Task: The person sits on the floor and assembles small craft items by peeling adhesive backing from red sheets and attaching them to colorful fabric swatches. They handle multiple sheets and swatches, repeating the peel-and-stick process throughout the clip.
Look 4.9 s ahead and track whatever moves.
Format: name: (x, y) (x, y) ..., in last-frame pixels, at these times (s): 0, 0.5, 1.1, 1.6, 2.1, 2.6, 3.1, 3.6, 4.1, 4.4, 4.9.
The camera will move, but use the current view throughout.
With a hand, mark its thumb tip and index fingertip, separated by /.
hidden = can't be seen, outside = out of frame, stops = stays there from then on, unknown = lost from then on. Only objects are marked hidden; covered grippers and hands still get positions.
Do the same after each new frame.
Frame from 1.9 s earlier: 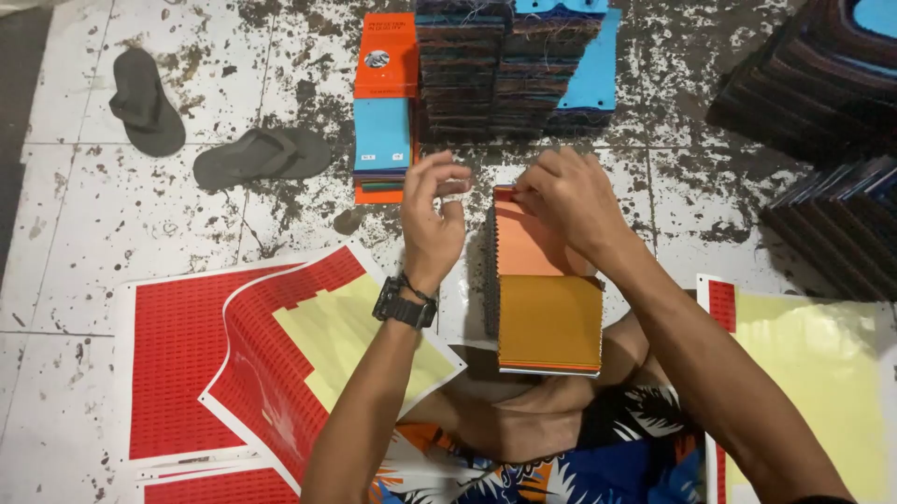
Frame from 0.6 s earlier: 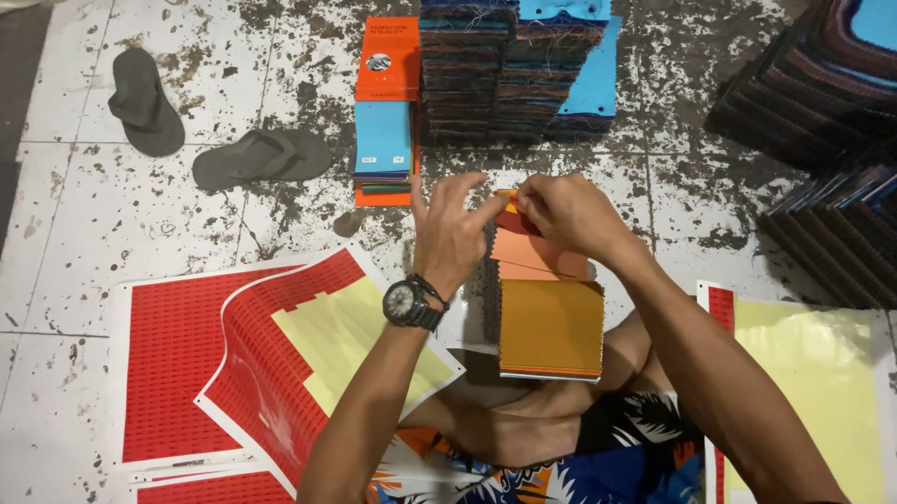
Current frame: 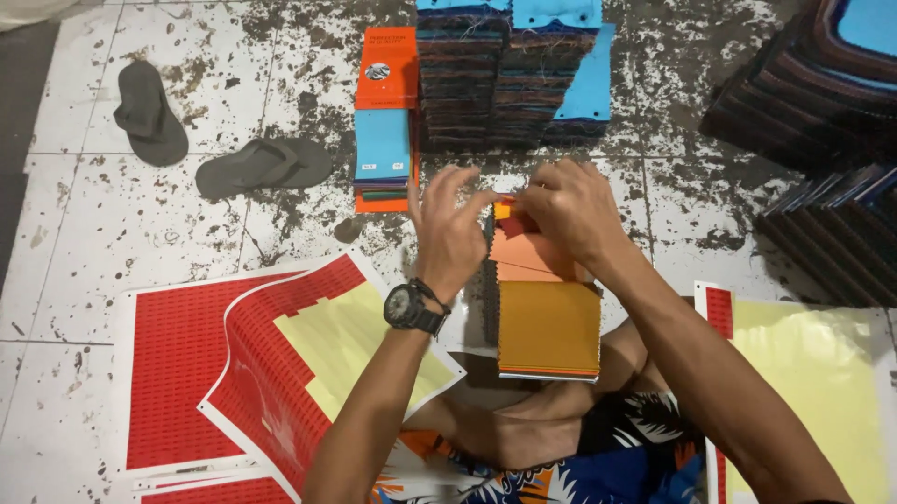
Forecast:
small red sticker: hidden hidden hidden hidden hidden (493, 234) (509, 232) (509, 203) hidden hidden hidden
left hand: (465, 206)/(493, 199) (477, 211)/(473, 158) (464, 214)/(495, 211) (478, 213)/(502, 212) (465, 204)/(474, 170) (499, 178)/(508, 154) (510, 169)/(521, 156) (475, 211)/(493, 206) (491, 216)/(510, 208) (462, 208)/(488, 189) (469, 199)/(489, 180)
right hand: (519, 215)/(528, 214) (513, 221)/(506, 221) (521, 212)/(522, 212) (522, 204)/(525, 198) (528, 228)/(531, 229) (514, 230)/(507, 223) (520, 236)/(514, 235) (522, 210)/(520, 214) (533, 204)/(530, 190) (522, 207)/(535, 204) (535, 210)/(540, 215)

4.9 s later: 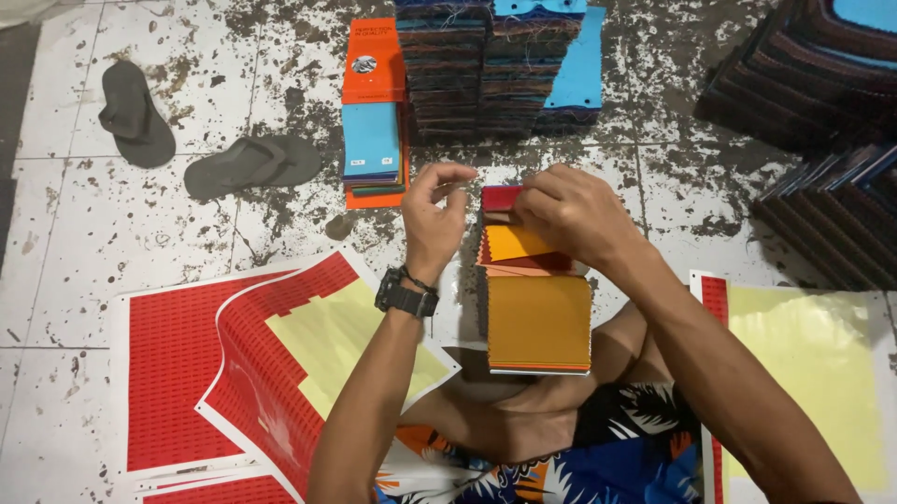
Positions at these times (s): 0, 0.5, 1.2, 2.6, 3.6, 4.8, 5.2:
colorful fabric swatch book: (535, 280) (538, 281) (540, 281) (534, 278) (534, 279) (509, 274) (509, 274)
mostly peeled yellow sticker sheet: (790, 382) (790, 382) (790, 382) (790, 382) (790, 382) (836, 389) (841, 382)
small red sticker: hidden (494, 226) (497, 198) hidden hidden hidden hidden
left hand: (455, 194)/(473, 174) (492, 149)/(519, 130) (472, 212)/(486, 200) (482, 211)/(500, 185) (494, 226)/(504, 219) (731, 340)/(748, 320) (711, 361)/(707, 334)
right hand: (521, 203)/(527, 208) (504, 240)/(496, 235) (507, 200)/(505, 203) (528, 267)/(485, 185) (558, 343)/(539, 334) (739, 344)/(730, 330) (717, 346)/(726, 338)

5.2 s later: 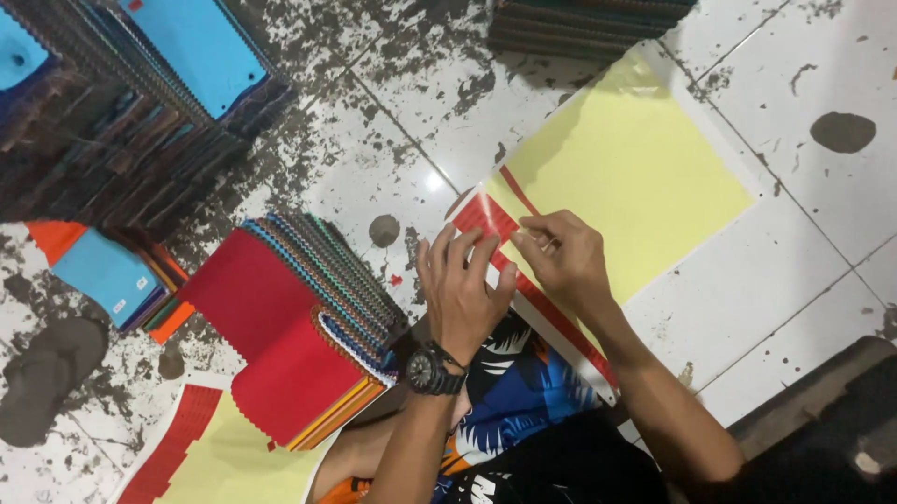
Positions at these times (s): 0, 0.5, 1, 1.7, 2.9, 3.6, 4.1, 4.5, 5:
mostly peeled yellow sticker sheet: (617, 203) (604, 205) (605, 206) (606, 212) (598, 215) (598, 218) (596, 215) (597, 216) (609, 212)
left hand: (511, 263)/(496, 238) (512, 261)/(501, 224) (502, 257)/(488, 224) (492, 242)/(463, 223) (495, 248)/(451, 215) (479, 236)/(421, 205) (485, 244)/(441, 203) (415, 232)/(392, 198) (482, 233)/(431, 189)
right hand: (514, 238)/(520, 222) (515, 238)/(518, 231) (507, 229)/(515, 220) (499, 231)/(518, 211) (494, 227)/(505, 214) (500, 234)/(507, 206) (488, 224)/(492, 220) (455, 279)/(461, 263) (494, 214)/(505, 202)

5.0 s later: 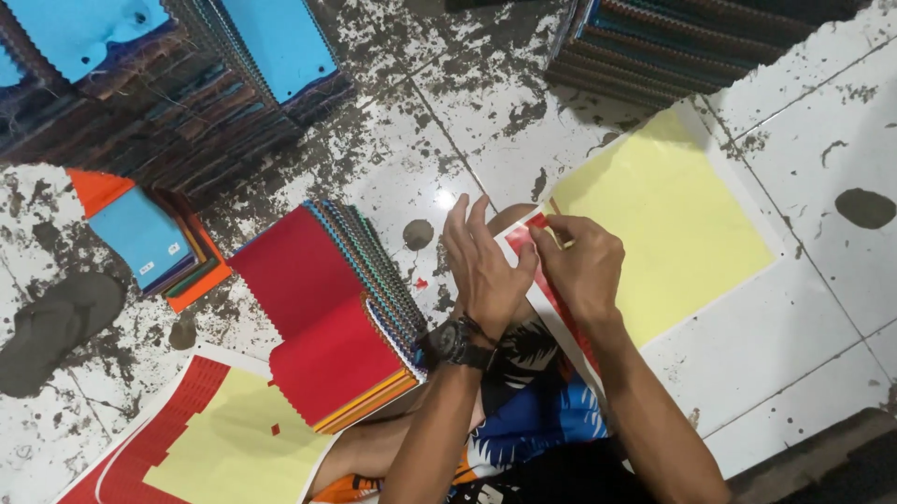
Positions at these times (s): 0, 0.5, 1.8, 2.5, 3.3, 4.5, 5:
colorful fabric swatch book: (328, 314) (328, 314) (328, 314) (328, 314) (352, 311) (364, 298) (346, 315)
small red sticker: hidden hidden hidden (212, 341) (255, 265) hidden hidden
small red sticker: hidden (490, 267) (444, 313) hidden hidden hidden hidden
left hand: (525, 246)/(485, 196) (457, 220)/(441, 199) (392, 268)/(386, 229) (134, 379)/(213, 356) (227, 315)/(232, 289) (218, 314)/(196, 268) (234, 303)/(210, 260)
right hand: (537, 230)/(549, 220) (509, 284)/(513, 282) (473, 340)/(482, 331) (235, 342)/(228, 326) (262, 265)/(272, 259) (268, 244)/(279, 242) (255, 283)/(250, 270)

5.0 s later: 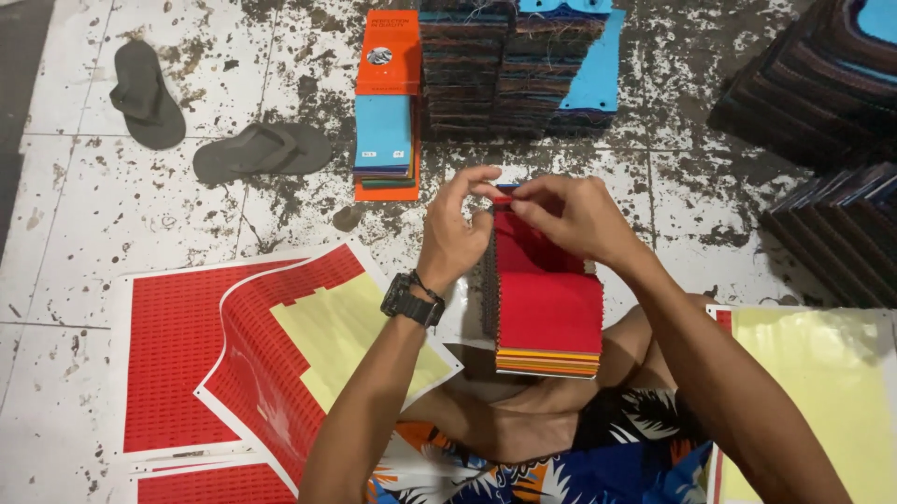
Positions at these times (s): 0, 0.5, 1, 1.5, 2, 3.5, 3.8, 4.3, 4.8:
small red sticker: hidden hidden hidden (474, 192) (503, 204) hidden hidden hidden hidden
left hand: (474, 215)/(498, 173) (462, 214)/(492, 190) (482, 206)/(502, 205) (456, 214)/(464, 156) (472, 221)/(492, 155) (468, 198)/(474, 152) (479, 205)/(497, 163) (462, 207)/(494, 179) (474, 208)/(498, 202)
right hand: (517, 210)/(515, 199) (521, 201)/(517, 203) (524, 197)/(525, 176) (522, 232)/(523, 221) (516, 215)/(512, 214) (521, 218)/(516, 203) (517, 216)/(512, 213) (523, 206)/(522, 207) (516, 204)/(519, 207)

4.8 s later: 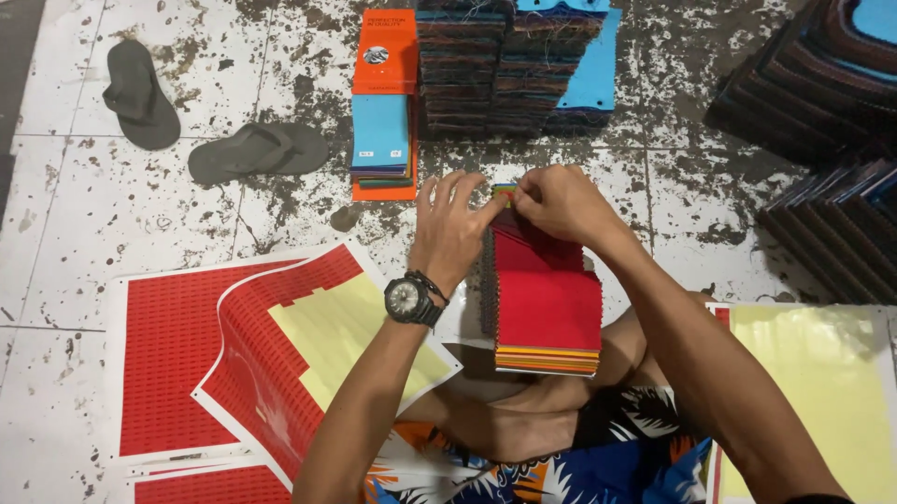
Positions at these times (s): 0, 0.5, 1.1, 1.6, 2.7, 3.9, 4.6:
small red sticker: hidden hidden hidden (500, 216) (504, 194) hidden hidden
small red sticker: hidden hidden hidden hidden hidden (503, 212) (507, 193)
left hand: (474, 206)/(498, 200) (456, 206)/(483, 167) (511, 151)/(525, 137) (504, 157)/(505, 146) (478, 202)/(503, 199) (467, 142)/(485, 130) (472, 196)/(491, 197)
right hand: (516, 202)/(519, 205) (518, 189)/(528, 197) (510, 219)/(501, 213) (510, 223)/(506, 222) (522, 204)/(528, 202) (516, 215)/(512, 214) (519, 200)/(521, 200)

